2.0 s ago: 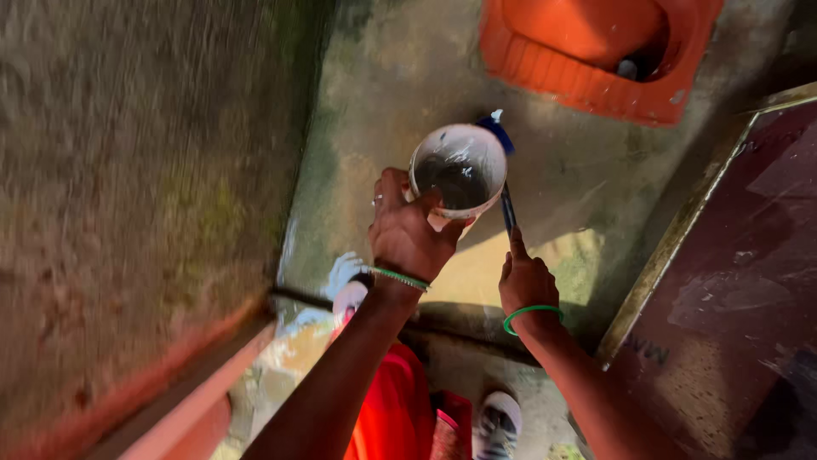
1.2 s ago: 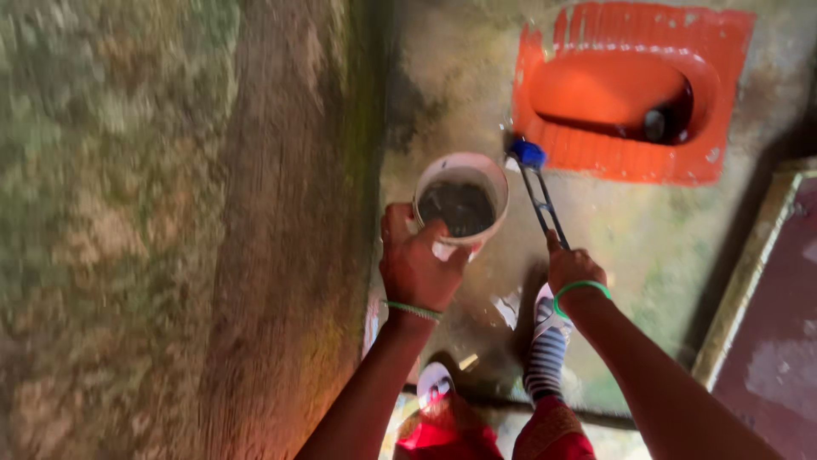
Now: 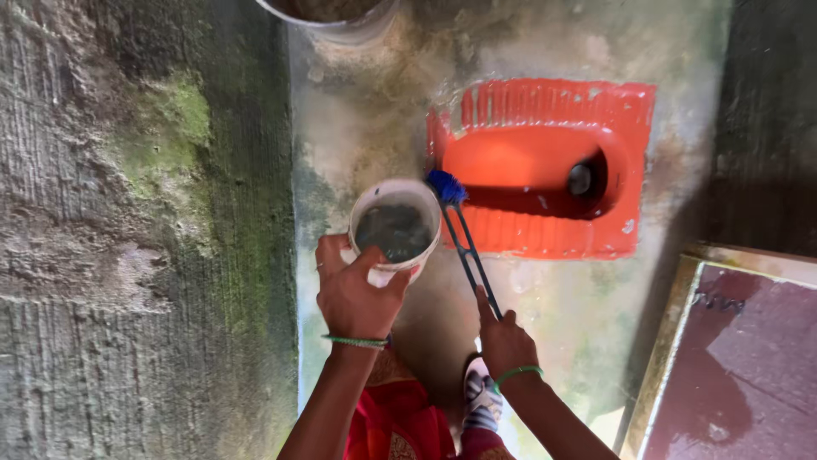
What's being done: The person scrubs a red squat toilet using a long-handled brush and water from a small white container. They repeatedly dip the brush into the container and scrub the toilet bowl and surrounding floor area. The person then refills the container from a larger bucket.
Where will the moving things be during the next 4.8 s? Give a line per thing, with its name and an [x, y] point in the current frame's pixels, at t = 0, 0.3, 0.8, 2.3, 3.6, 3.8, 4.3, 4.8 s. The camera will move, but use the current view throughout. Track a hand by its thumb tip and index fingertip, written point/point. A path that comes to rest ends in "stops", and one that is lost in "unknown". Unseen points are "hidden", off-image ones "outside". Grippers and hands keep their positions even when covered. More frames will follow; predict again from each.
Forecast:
small white plastic container: [396, 227] [364, 209] [313, 200] [286, 160] [306, 148] [306, 150] [296, 151] [291, 149]
long-handled blue toilet brush: [466, 250] [458, 184] [380, 163] [372, 114] [391, 138] [384, 144] [365, 101] [368, 102]
left hand: [410, 274]/[386, 264] [380, 249]/[357, 244] [339, 227]/[310, 224] [316, 187]/[285, 194] [338, 168]/[303, 169] [340, 173]/[303, 183] [329, 180]/[293, 192] [326, 179]/[290, 190]
right hand: [495, 328]/[485, 285] [480, 270]/[475, 229] [431, 245]/[407, 205] [417, 185]/[396, 148] [434, 212]/[416, 173] [424, 218]/[406, 179] [403, 179]/[388, 142] [413, 185]/[394, 149]

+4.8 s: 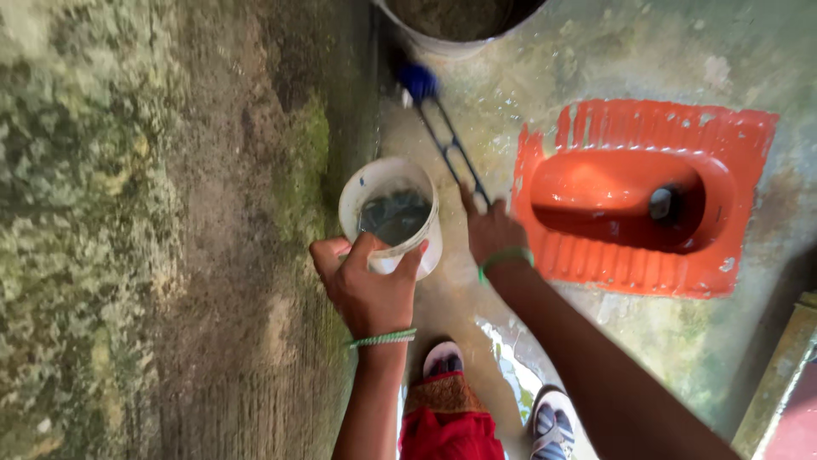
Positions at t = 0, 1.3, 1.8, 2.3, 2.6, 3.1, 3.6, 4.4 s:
small white plastic container: [389, 215] [405, 224] [414, 221] [448, 209] [483, 188] [452, 142] [479, 133] [506, 167]
long-handled blue toilet brush: [448, 144] [490, 217] [486, 189] [523, 163] [535, 127] [549, 107] [547, 127] [549, 67]
left hand: [423, 250]/[384, 259] [438, 258]/[399, 265] [448, 259]/[409, 265] [476, 246]/[446, 246] [507, 226]/[473, 226] [495, 153]/[487, 138] [511, 169]/[470, 162] [530, 205]/[499, 202]
right hand: [483, 235]/[468, 196] [510, 294]/[505, 247] [525, 265]/[514, 219] [554, 230]/[548, 191] [562, 208]/[555, 172] [567, 170]/[567, 143] [578, 199]/[571, 159] [561, 150]/[562, 112]

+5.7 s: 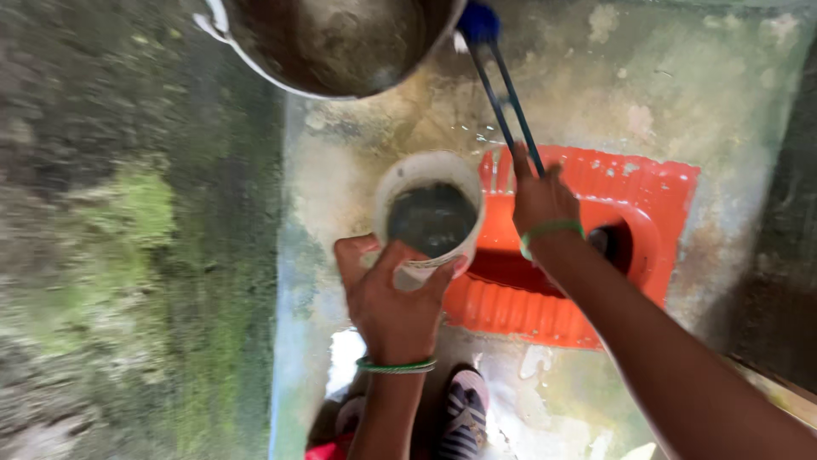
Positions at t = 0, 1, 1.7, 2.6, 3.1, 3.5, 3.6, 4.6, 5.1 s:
small white plastic container: [429, 215] [463, 180] [432, 170] [403, 240] [347, 316] [305, 345] [300, 344] [246, 384] [251, 444]
long-handled blue toilet brush: [506, 101] [523, 102] [517, 145] [461, 241] [411, 245] [368, 252] [362, 224] [351, 305] [319, 309]
left hand: [463, 262]/[420, 263] [476, 220]/[459, 203] [462, 196]/[411, 185] [433, 290]/[392, 286] [380, 358]/[342, 364] [349, 386]/[304, 400] [340, 394]/[292, 412] [290, 429]/[242, 453] [259, 434]/[210, 443]
right hand: [534, 197]/[525, 146] [547, 196]/[540, 147] [547, 236]/[538, 184] [496, 338]/[484, 280] [455, 333]/[437, 279] [420, 340]/[400, 284] [407, 306]/[386, 256] [395, 385]/[381, 336] [371, 377]/[366, 333]

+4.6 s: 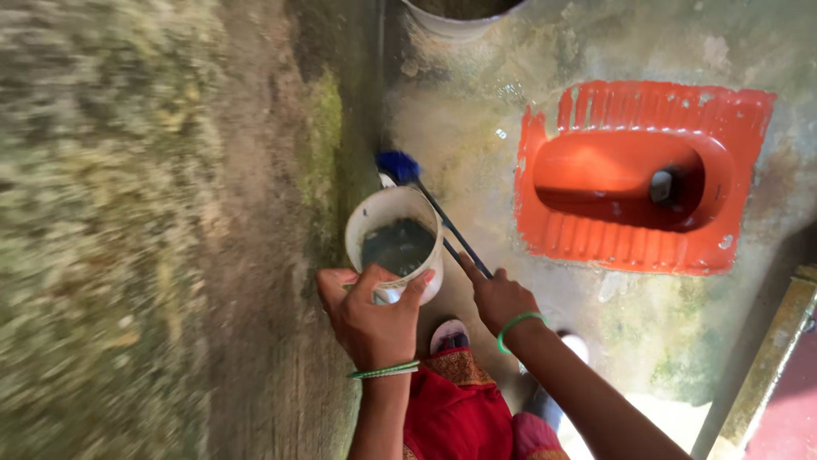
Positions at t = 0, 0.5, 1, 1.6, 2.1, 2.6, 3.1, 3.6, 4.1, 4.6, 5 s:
small white plastic container: [394, 240] [405, 279] [377, 307] [356, 324] [390, 363] [397, 277] [417, 261] [410, 265] [426, 268] [439, 260] [452, 255]
long-handled blue toilet brush: [440, 220] [441, 195] [453, 237] [430, 247] [415, 226] [434, 216] [455, 244] [440, 200] [451, 228] [472, 218] [487, 246]
left hand: [428, 277]/[393, 291] [416, 266]/[370, 281] [389, 281]/[344, 296] [428, 366]/[364, 373] [435, 412]/[396, 423] [440, 307]/[403, 322] [447, 294]/[419, 307] [443, 301]/[418, 310] [450, 307]/[428, 310] [462, 302]/[440, 302] [470, 300]/[448, 299]
right hand: [480, 288]/[467, 248] [487, 246]/[476, 220] [487, 256]/[466, 245] [465, 274]/[450, 270] [453, 243]/[437, 239] [485, 238]/[472, 222] [505, 308]/[480, 272] [481, 282]/[468, 245] [489, 307]/[479, 278] [503, 294]/[492, 259] [514, 324]/[503, 280]

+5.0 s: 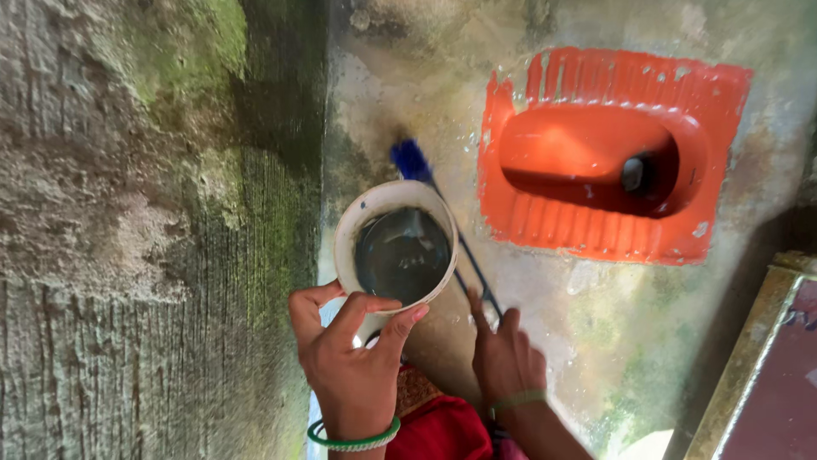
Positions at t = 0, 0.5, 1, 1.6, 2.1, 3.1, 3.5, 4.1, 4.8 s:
small white plastic container: [396, 249] [403, 245] [418, 247] [435, 256] [429, 245] [435, 246] [445, 250] [503, 263] [560, 263]
long-handled blue toilet brush: [452, 238] [470, 259] [481, 273] [478, 266] [487, 273] [478, 266] [502, 310] [545, 290] [566, 302]
left hand: [421, 311]/[391, 310] [428, 311]/[398, 304] [437, 311]/[408, 305] [447, 320]/[418, 311] [446, 310]/[416, 302] [452, 310]/[426, 301] [457, 316]/[431, 304] [513, 330]/[487, 314] [567, 334]/[540, 319]
right hand: [485, 332]/[471, 279] [493, 350]/[486, 297] [489, 363]/[490, 310] [475, 362]/[482, 312] [479, 365]/[492, 319] [470, 362]/[483, 315] [502, 404]/[510, 348] [542, 387]/[549, 334] [567, 397]/[571, 352]

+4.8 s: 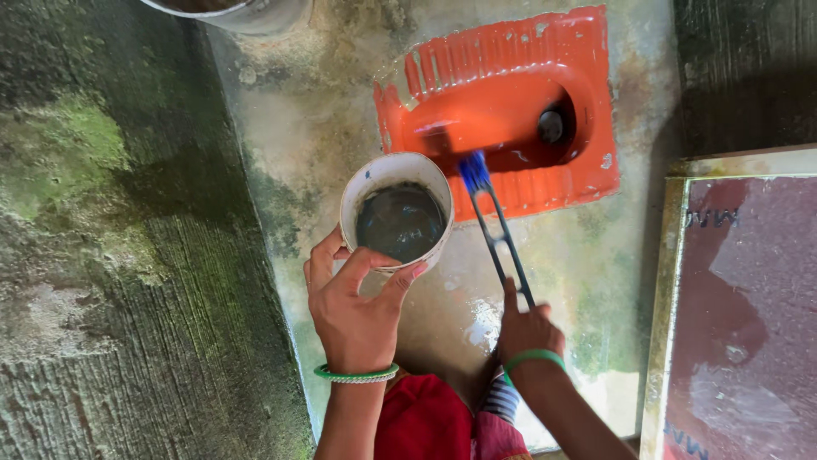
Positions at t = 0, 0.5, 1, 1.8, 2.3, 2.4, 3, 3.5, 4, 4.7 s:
small white plastic container: [397, 213] [409, 200] [476, 175] [533, 114] [511, 112] [502, 97] [487, 90] [484, 80] [479, 82] [479, 77]
long-handled blue toilet brush: [498, 238] [517, 241] [550, 253] [578, 219] [588, 221] [601, 236] [611, 192] [589, 176] [619, 126] [589, 65]
left hand: [422, 269]/[395, 264] [435, 256]/[406, 247] [493, 235]/[468, 220] [543, 179]/[516, 161] [519, 167]/[494, 149] [508, 165]/[482, 148] [491, 149]/[465, 133] [487, 144]/[464, 126] [480, 149]/[458, 131] [473, 141]/[451, 125]
right hand: [520, 321]/[516, 279] [537, 329]/[539, 280] [570, 338]/[566, 290] [599, 316]/[595, 266] [610, 314]/[608, 261] [621, 329]/[619, 276] [607, 278]/[610, 234] [606, 251]/[599, 216] [623, 203]/[622, 171] [585, 148]/[596, 131]

